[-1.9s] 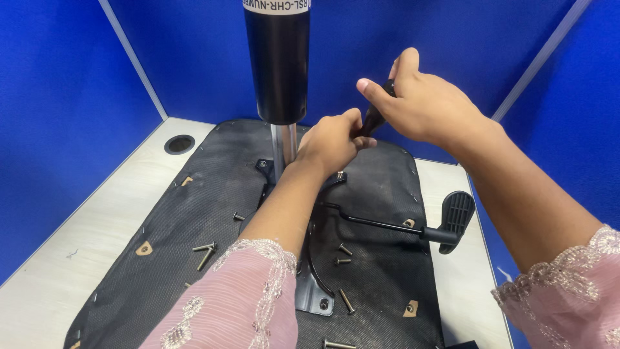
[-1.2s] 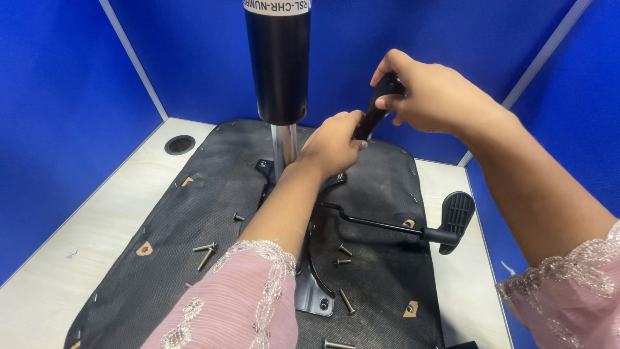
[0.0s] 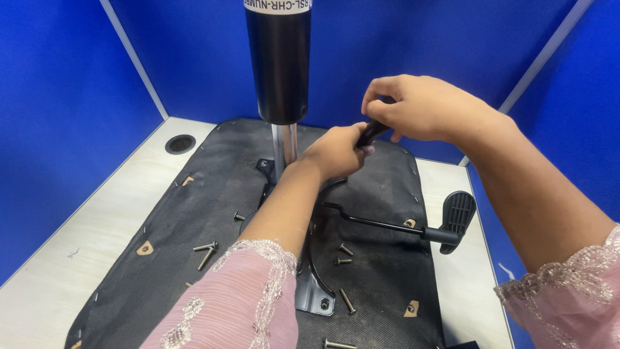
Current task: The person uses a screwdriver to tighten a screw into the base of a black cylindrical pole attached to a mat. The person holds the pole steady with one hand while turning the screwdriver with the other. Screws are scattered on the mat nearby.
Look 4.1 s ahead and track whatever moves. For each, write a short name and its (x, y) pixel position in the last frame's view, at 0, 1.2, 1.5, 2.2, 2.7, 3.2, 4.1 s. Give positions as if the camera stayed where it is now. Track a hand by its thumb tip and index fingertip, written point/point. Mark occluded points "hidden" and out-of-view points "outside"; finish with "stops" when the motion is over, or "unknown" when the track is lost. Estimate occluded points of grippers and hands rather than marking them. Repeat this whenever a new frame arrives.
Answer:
black-handled screwdriver: (371, 131) (373, 125) (369, 128) (368, 123) (369, 133) (371, 135) (362, 140)
left hand: (372, 149)/(368, 141) (371, 152)/(360, 134) (375, 155)/(365, 127) (371, 143)/(361, 140) (379, 156)/(359, 149) (377, 160)/(362, 144) (384, 158)/(370, 145)
right hand: (372, 110)/(371, 110) (374, 82)/(394, 76) (358, 97)/(386, 85) (365, 83)/(377, 91) (364, 107)/(371, 109) (375, 127)/(371, 101) (351, 137)/(362, 130)

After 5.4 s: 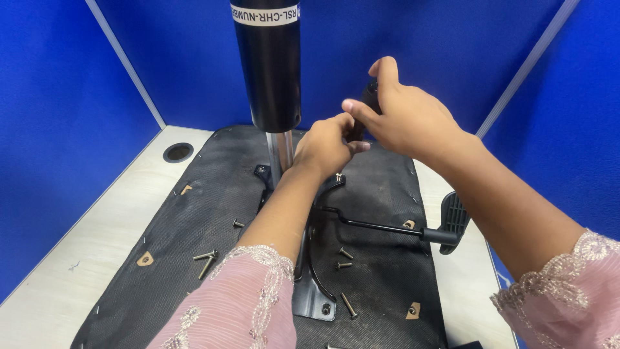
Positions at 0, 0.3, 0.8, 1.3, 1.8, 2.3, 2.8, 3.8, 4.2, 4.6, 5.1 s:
black-handled screwdriver: (357, 126) (355, 125) (359, 123) (364, 128) (364, 126) (370, 122) (361, 128) (364, 126) (361, 123) (359, 126) (362, 131)
left hand: (369, 146)/(353, 136) (371, 148)/(348, 137) (367, 140)/(358, 126) (370, 147)/(365, 131) (376, 152)/(353, 141) (366, 142)/(362, 131) (367, 146)/(349, 139) (368, 144)/(353, 136) (370, 146)/(347, 138) (365, 142)/(356, 130) (374, 149)/(368, 137)
right hand: (349, 103)/(380, 73) (349, 98)/(368, 96) (352, 86)/(388, 96) (360, 104)/(369, 108) (357, 88)/(391, 88) (379, 97)/(375, 91) (350, 89)/(417, 49) (363, 100)/(364, 77) (357, 91)/(379, 89) (353, 101)/(382, 99) (359, 102)/(369, 112)

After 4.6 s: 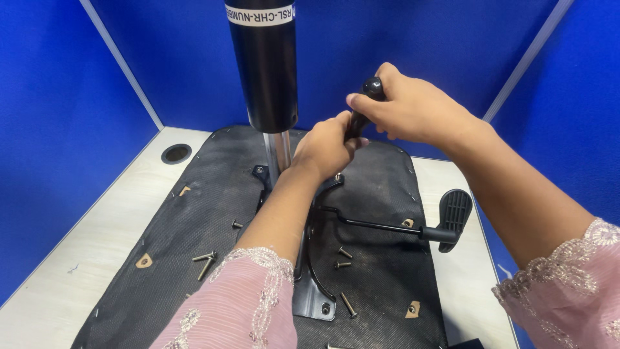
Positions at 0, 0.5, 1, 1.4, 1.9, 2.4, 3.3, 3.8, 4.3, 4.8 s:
black-handled screwdriver: (356, 123) (359, 128) (366, 135) (372, 134) (359, 117) (357, 123) (352, 117) (349, 118) (346, 108) (351, 113)
left hand: (363, 139)/(354, 128) (372, 146)/(366, 134) (377, 163)/(351, 148) (366, 147)/(370, 140) (365, 135)/(348, 132) (352, 145)/(358, 133) (351, 137)/(349, 132) (360, 129)/(345, 119) (349, 122)/(340, 107) (361, 132)/(353, 106)
right hand: (350, 98)/(379, 95) (356, 99)/(366, 109) (354, 97)/(384, 109) (368, 113)/(388, 113) (354, 80)/(367, 85) (351, 91)/(364, 94) (356, 66)/(363, 80) (348, 71)/(364, 84) (348, 74)/(346, 52) (352, 81)/(348, 62)

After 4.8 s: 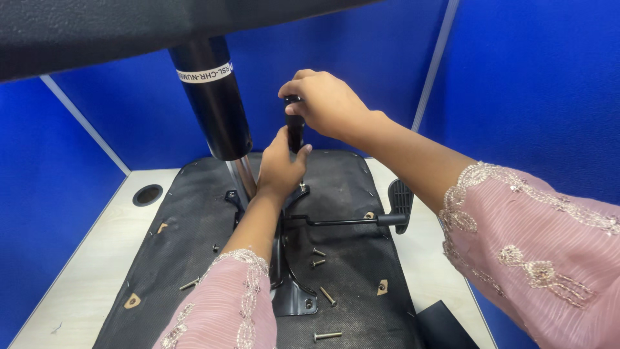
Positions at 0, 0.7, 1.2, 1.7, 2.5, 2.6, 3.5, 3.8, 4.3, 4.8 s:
black-handled screwdriver: (295, 134) (295, 143) (306, 144) (308, 141) (301, 143) (301, 142) (306, 143) (308, 146) (299, 140) (306, 149)
left hand: (308, 147)/(297, 128) (312, 148)/(292, 132) (326, 154)/(304, 137) (323, 156)/(309, 144) (320, 149)/(308, 143) (316, 150)/(308, 145) (321, 153)/(310, 142) (330, 157)/(313, 145) (308, 148)/(301, 144) (327, 158)/(309, 146)
right hand: (289, 110)/(284, 96) (296, 121)/(312, 118) (297, 103)/(310, 103) (292, 112)/(334, 136) (287, 108)/(311, 126) (298, 109)/(313, 127) (290, 117)/(321, 128) (290, 117)/(335, 145) (293, 141)/(304, 110) (296, 126)/(323, 120)

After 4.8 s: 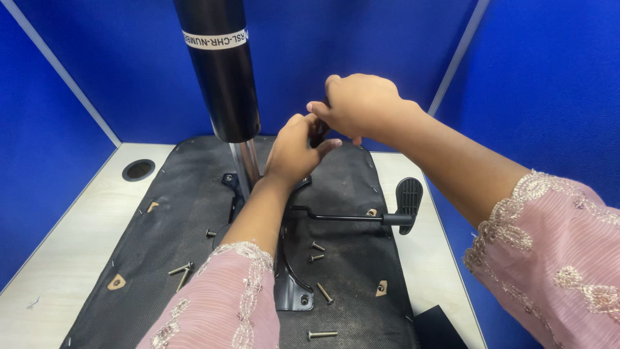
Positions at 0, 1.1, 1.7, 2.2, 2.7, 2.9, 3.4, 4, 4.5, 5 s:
black-handled screwdriver: (319, 132) (314, 124) (319, 125) (315, 125) (312, 120) (313, 127) stops
left hand: (340, 144)/(322, 130) (331, 135)/(316, 119) (334, 140)/(319, 125) (328, 139)/(317, 128) (320, 125)/(317, 116) (328, 135)/(319, 127) (325, 132)/(323, 131) (334, 147)/(319, 132) (323, 142)/(316, 121) (332, 140)/(317, 126)
right hand: (312, 105)/(340, 103) (310, 96)/(316, 72) (312, 99)/(343, 109) (304, 98)/(337, 110) (311, 102)/(323, 74) (311, 102)/(335, 100) (304, 99)/(314, 83) (311, 93)/(349, 131) (316, 112)/(324, 100) (308, 100)/(319, 96)

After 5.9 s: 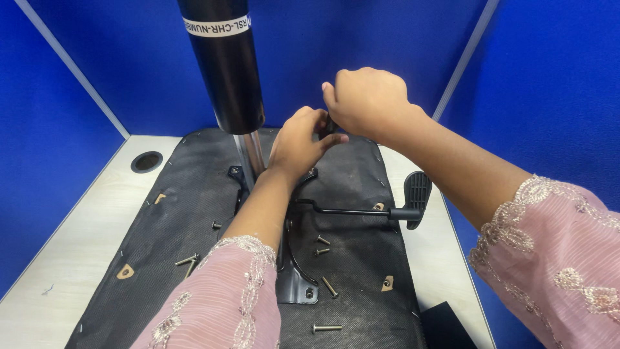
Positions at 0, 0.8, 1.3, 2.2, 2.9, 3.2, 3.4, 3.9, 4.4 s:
left hand: (351, 141)/(326, 127) (341, 138)/(331, 120) (342, 136)/(329, 125) (338, 135)/(321, 121) (338, 137)/(329, 117) (339, 136)/(331, 124) (338, 136)/(331, 120) (331, 132)/(328, 119) (338, 131)/(327, 117)
right hand: (327, 85)/(351, 104) (318, 95)/(353, 119) (323, 97)/(338, 83) (313, 82)/(343, 93) (317, 94)/(345, 90) (325, 92)/(355, 88) (337, 92)/(355, 101) (319, 88)/(348, 105) (316, 89)/(343, 102)

